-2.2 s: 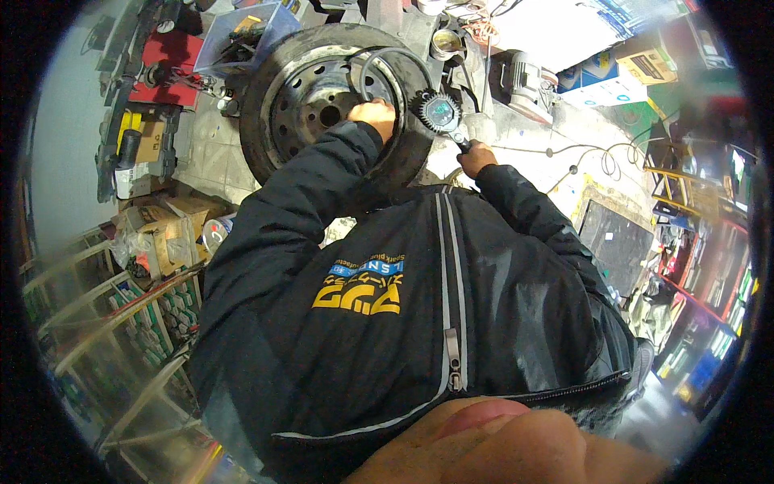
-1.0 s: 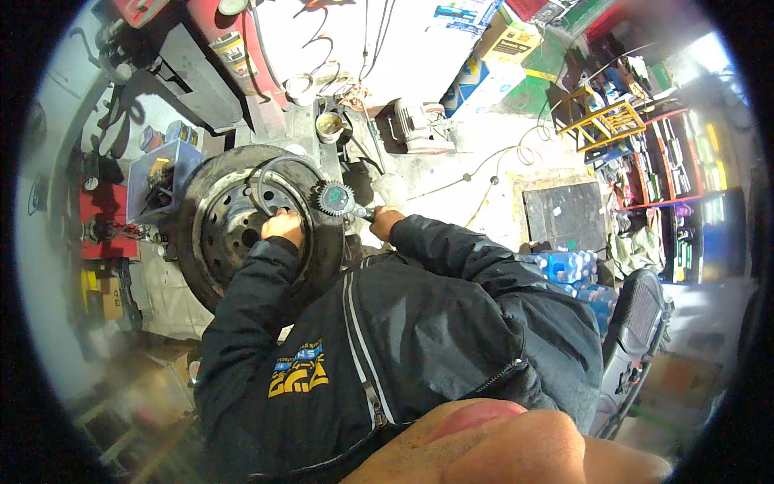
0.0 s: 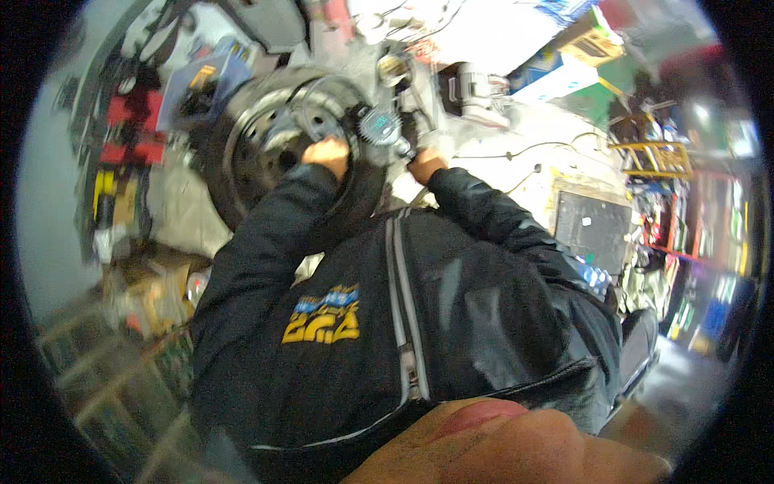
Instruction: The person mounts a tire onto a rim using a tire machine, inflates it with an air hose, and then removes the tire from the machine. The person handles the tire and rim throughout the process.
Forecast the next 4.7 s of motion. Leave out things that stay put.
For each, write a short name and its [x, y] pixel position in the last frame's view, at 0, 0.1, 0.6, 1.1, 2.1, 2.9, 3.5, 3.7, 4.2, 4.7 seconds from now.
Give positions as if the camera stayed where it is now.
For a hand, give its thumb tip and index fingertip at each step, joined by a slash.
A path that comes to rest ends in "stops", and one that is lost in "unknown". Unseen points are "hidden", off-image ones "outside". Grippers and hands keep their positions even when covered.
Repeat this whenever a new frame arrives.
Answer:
right hand: [408, 166]/[417, 160] [408, 164]/[418, 159] [411, 164]/[420, 157] [411, 165]/[419, 158] [409, 165]/[420, 159] [408, 179]/[387, 157] [399, 168]/[411, 162] stops

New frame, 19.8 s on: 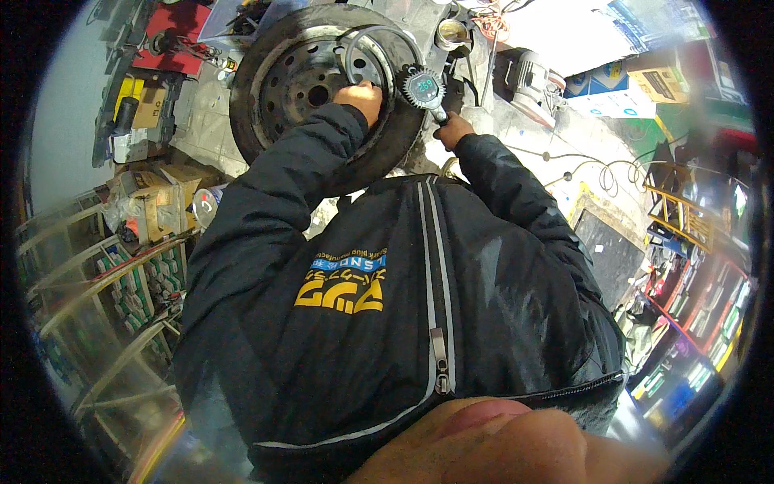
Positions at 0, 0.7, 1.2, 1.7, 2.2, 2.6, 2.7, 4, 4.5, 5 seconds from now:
digital tire inflator gauge with short black hose: [422, 87] [436, 92] [438, 101] [438, 100] [430, 95] [431, 96] [430, 96] [604, 97] [632, 131] [617, 236]
long air hose with red coupler: [567, 154] [567, 154] [567, 154] [567, 154] [567, 154] [567, 154] [567, 154] [502, 135] [518, 145] [483, 181]
left hand: [373, 97]/[371, 96] [354, 97]/[350, 94] [357, 101]/[356, 93] [363, 101]/[364, 97] [376, 101]/[370, 99] [375, 102]/[372, 99] [376, 102]/[372, 99] [527, 125]/[528, 108] [551, 142]/[552, 155] [543, 205]/[527, 232]
right hand: [436, 131]/[445, 124] [445, 135]/[455, 113] [447, 146]/[460, 124] [446, 144]/[459, 122] [439, 141]/[450, 126] [439, 141]/[450, 126] [439, 141]/[451, 126] [585, 94]/[564, 70] [606, 123]/[599, 105] [605, 226]/[607, 209]

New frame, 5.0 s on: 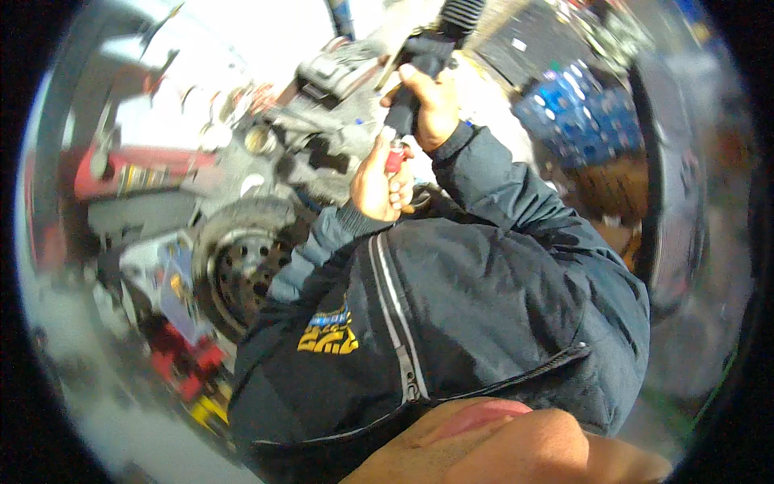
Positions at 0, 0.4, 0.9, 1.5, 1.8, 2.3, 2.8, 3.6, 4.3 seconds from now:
digital tire inflator gauge with short black hose: [426, 54] [591, 196] [579, 298] [546, 350] [541, 336] hidden hidden hidden hidden
long air hose with red coupler: [394, 160] [397, 191] [411, 117] [426, 75] stops
left hand: [379, 137]/[406, 160] [458, 221]/[453, 210] [441, 194]/[437, 176] [496, 219]/[495, 216] [499, 210]/[506, 198] [357, 225]/[354, 217] [271, 248]/[267, 241] [274, 245]/[271, 248] [275, 243]/[268, 241]
right hand: [404, 72]/[392, 64] [545, 208]/[559, 189] [567, 311]/[577, 303] [542, 362]/[552, 358] [534, 343]/[540, 344] [545, 272]/[546, 272] [526, 182]/[524, 177] [499, 123]/[501, 114] [498, 124]/[501, 113]

